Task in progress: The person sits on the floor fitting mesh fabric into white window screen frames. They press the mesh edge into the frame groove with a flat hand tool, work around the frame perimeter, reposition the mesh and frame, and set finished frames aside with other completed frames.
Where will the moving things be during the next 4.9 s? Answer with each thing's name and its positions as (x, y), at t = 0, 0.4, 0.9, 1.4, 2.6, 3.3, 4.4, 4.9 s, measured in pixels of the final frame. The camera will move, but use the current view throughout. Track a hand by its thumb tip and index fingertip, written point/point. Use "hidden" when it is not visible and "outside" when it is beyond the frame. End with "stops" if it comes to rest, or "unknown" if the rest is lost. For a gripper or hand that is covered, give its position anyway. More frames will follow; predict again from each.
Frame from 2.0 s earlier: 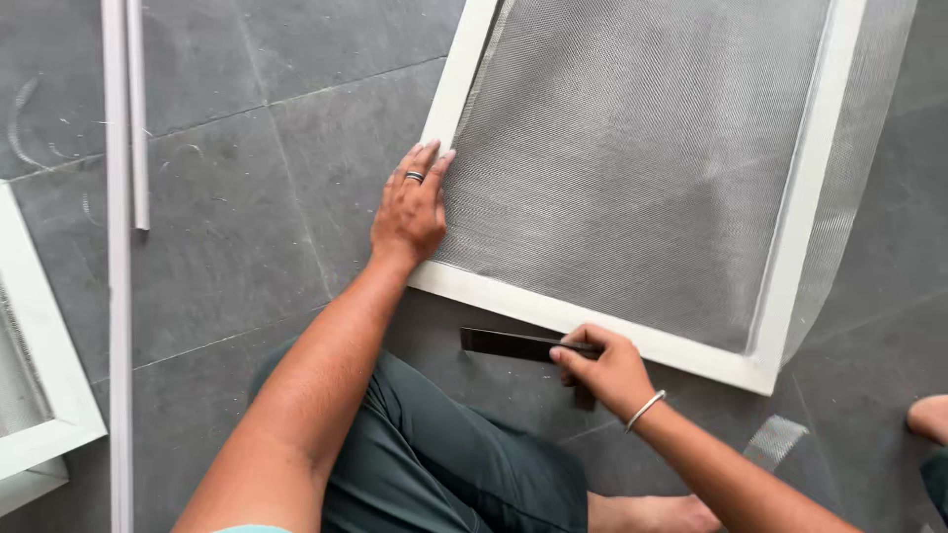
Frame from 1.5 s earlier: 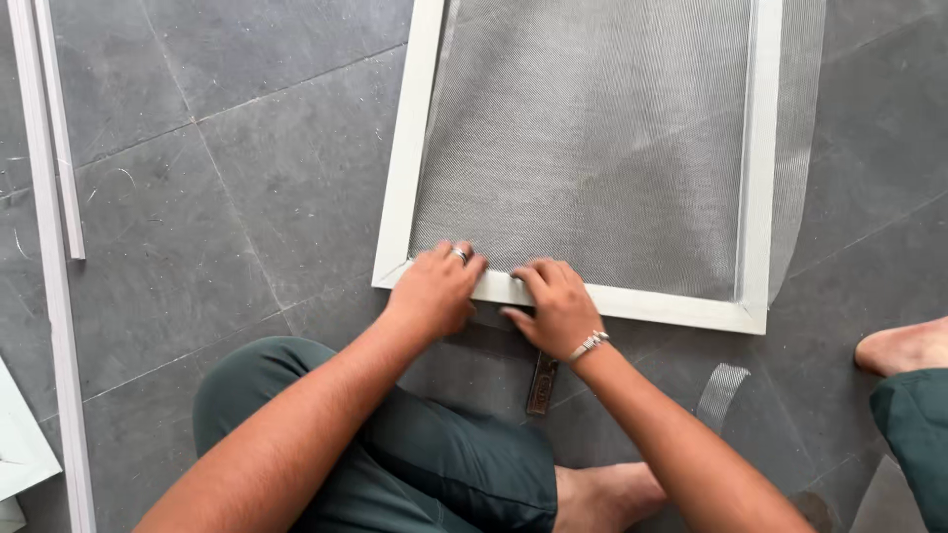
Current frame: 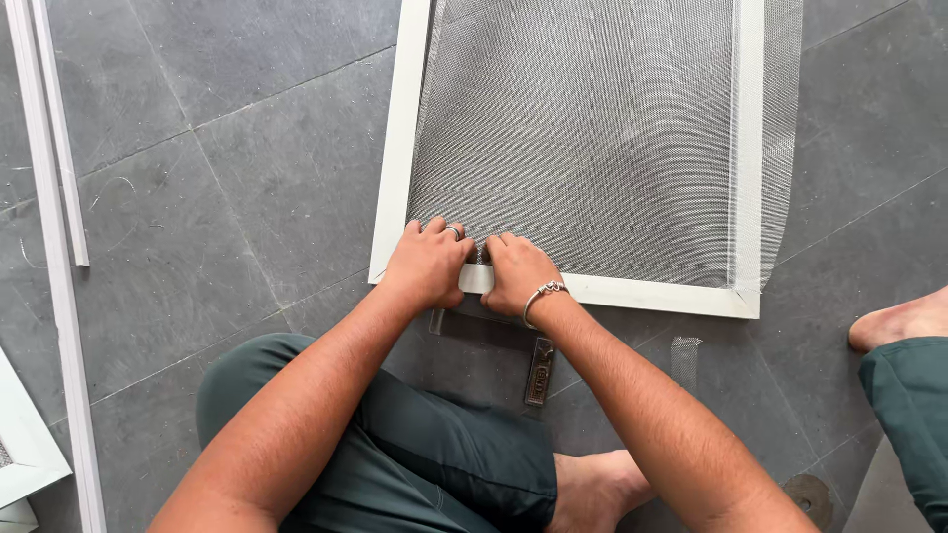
white window screen frame with mesh: (575, 118) (575, 116) (574, 112) (577, 100) stops
left hand: (450, 286)/(460, 259) (449, 288)/(460, 261) (446, 296)/(440, 251) (441, 296)/(435, 248) (409, 277)/(415, 256) (410, 278)/(427, 248) (412, 287)/(423, 249) (408, 246)/(384, 188)
right hand: (488, 295)/(493, 256) (490, 298)/(492, 267) (534, 303)/(541, 268) (528, 302)/(539, 268) (460, 290)/(454, 257) (460, 290)/(449, 254) (466, 290)/(467, 260) (459, 290)/(462, 251)

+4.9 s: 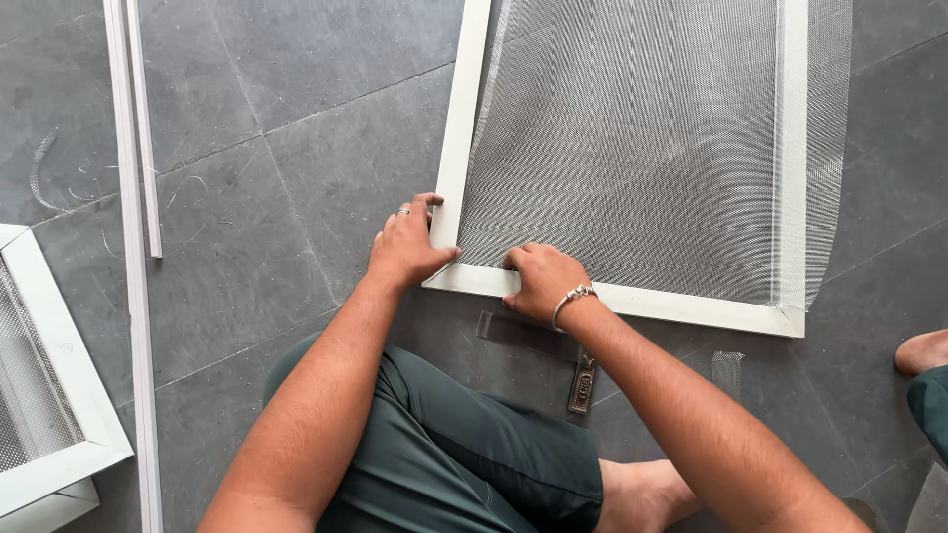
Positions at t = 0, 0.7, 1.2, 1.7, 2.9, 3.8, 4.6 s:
dark metal try square tool: (558, 345) (558, 364) (574, 237) (512, 207) (484, 212) (489, 217) (512, 219)
left hand: (456, 254)/(435, 198) (455, 228)/(418, 177) (470, 193)/(436, 144) stops
right hand: (505, 299)/(508, 261) (573, 383)/(592, 350) (589, 241)/(590, 228) (517, 194)/(516, 190) (486, 196)/(483, 183) (494, 203)/(491, 194) (515, 209)/(514, 203)

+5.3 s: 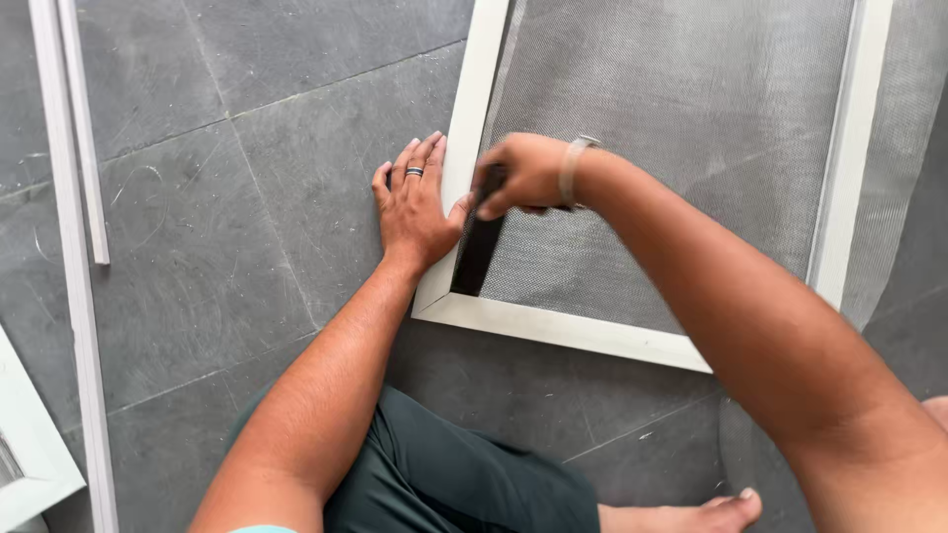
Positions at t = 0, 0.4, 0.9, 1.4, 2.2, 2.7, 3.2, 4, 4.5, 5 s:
white window screen frame with mesh: (659, 136) (660, 137) (695, 114) (705, 122) (705, 126) (718, 150) (709, 154) (714, 134) stops
dark metal try square tool: (484, 231) (563, 367) (614, 373) (599, 231) (550, 245) (615, 291) (621, 216) (615, 230) (600, 142) (598, 209)
left hand: (468, 199)/(437, 138) (470, 199)/(436, 140) (482, 218)/(463, 177) (526, 149)/(528, 100) (520, 149)/(528, 106) (532, 228)/(529, 187) (541, 139)/(549, 93) (550, 133)/(534, 88) (538, 89)/(536, 38) (540, 87)/(534, 38)
right hand: (489, 221)/(484, 205) (588, 349)/(591, 349) (626, 343)/(629, 356) (620, 237)/(620, 230) (557, 250)/(572, 235) (636, 292)/(635, 280) (630, 210)/(628, 203) (637, 229)/(637, 220) (607, 140)/(612, 141) (605, 218)/(609, 205)

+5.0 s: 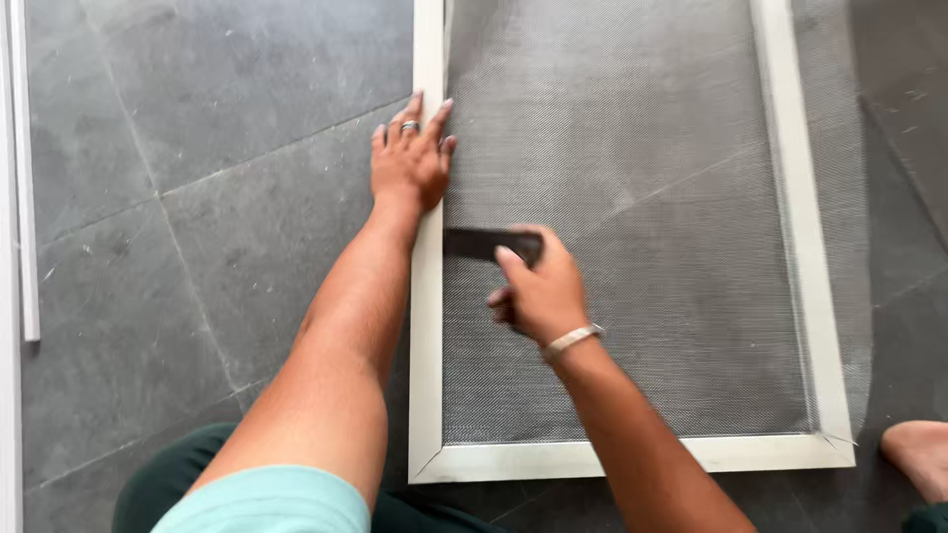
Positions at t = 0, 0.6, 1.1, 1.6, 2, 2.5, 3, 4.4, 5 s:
white window screen frame with mesh: (615, 170) (617, 102) (527, 98) (521, 177) (509, 213) (497, 200) (498, 199) (461, 171) (485, 184)
dark metal try square tool: (496, 247) (662, 390) (722, 300) (684, 308) (550, 303) (485, 336) (536, 332) (461, 281) (523, 332)
left hand: (450, 141)/(439, 100) (445, 119)/(400, 122) (383, 152)/(357, 180) (460, 341)/(451, 357) (394, 273)/(347, 222) (384, 275)/(347, 233) (386, 279)/(348, 233) (320, 230)/(260, 200) (349, 249)/(284, 220)
right hand: (502, 256)/(509, 243) (696, 377)/(685, 406) (770, 297)/(750, 321) (721, 291)/(714, 322) (554, 282)/(568, 295) (484, 310)/(505, 291) (525, 335)/(540, 320) (464, 287)/(481, 271) (532, 334)/(553, 326)

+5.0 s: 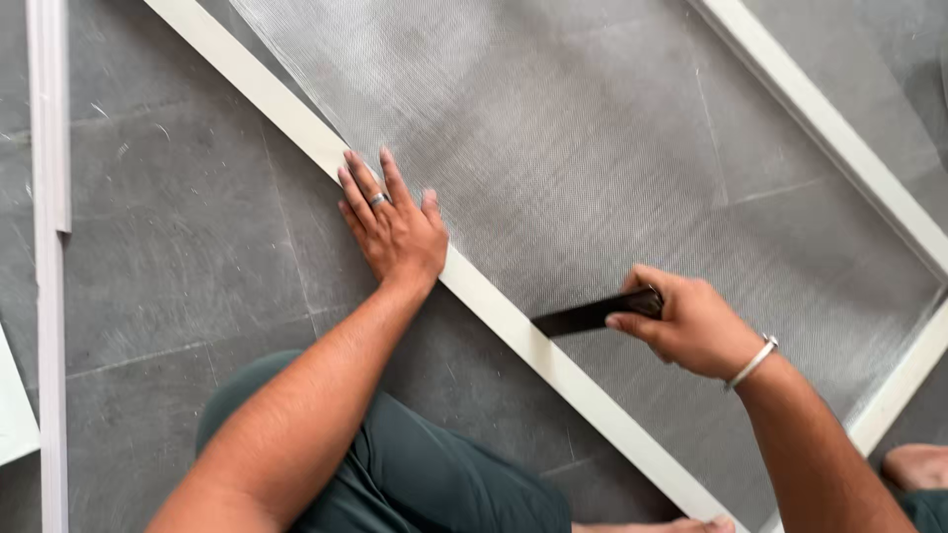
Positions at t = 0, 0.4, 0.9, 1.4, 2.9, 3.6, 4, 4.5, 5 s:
white window screen frame with mesh: (592, 155) (572, 139) (573, 149) (574, 134) (564, 108) (552, 99) (536, 81) (533, 78) (529, 62)
dark metal try square tool: (604, 312) (532, 204) (509, 197) (553, 234) (418, 80) (349, 30) (354, 20) (356, 42) (367, 45)
left hand: (433, 192)/(376, 147) (376, 127)/(312, 87) (373, 128)/(314, 91) (398, 142)/(330, 101) (321, 116)/(287, 84) (311, 126)/(264, 99) stops
right hand: (615, 316)/(636, 312) (546, 192)/(558, 194) (495, 190)/(512, 183) (561, 228)/(573, 223) (421, 62)/(429, 62) (364, 12)/(378, 11) (356, 0)/outside (341, 23)/(353, 20) (372, 35)/(381, 29)

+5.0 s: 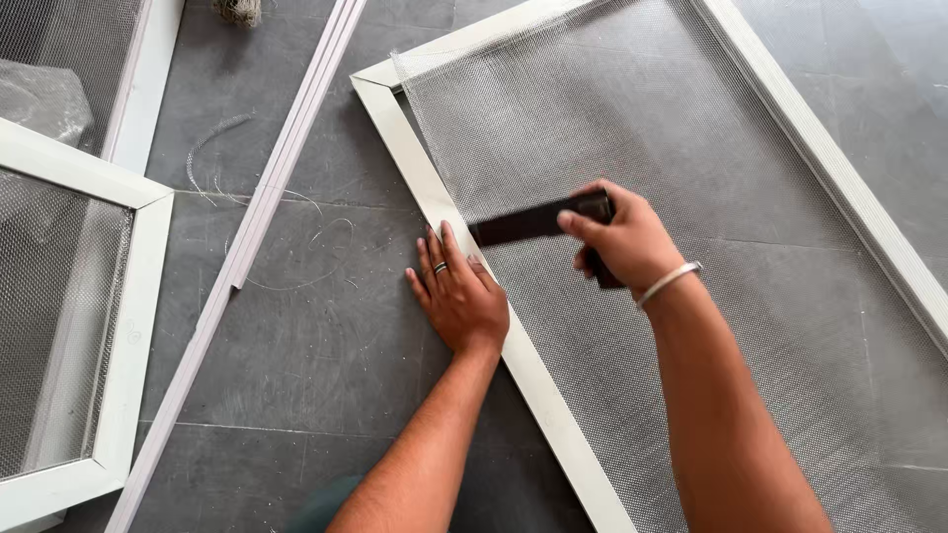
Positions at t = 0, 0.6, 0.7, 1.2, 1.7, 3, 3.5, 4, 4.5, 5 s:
white window screen frame with mesh: (696, 274) (684, 265) (683, 263) (680, 268) (678, 261) (743, 353) (728, 371) (746, 326) (759, 201) (580, 229)
dark metal try square tool: (552, 221) (547, 172) (538, 175) (505, 147) (516, 151) hidden hidden outside outside (822, 396)
left hand: (470, 257)/(439, 224) (493, 258)/(455, 221) (494, 259)/(456, 221) (492, 259)/(457, 221) (489, 260)/(454, 222) (483, 254)/(424, 217) (450, 222)/(420, 221) (259, 185)/(241, 175) (223, 246)/(230, 238) (329, 375)/(334, 357)
right hand: (563, 217)/(569, 210) (563, 164)/(569, 159) (560, 167)/(566, 161) (495, 134)/(507, 133) (537, 137)/(542, 138) (619, 475)/(624, 482) (581, 527)/(609, 513) outside outside/(897, 525) (850, 395)/outside

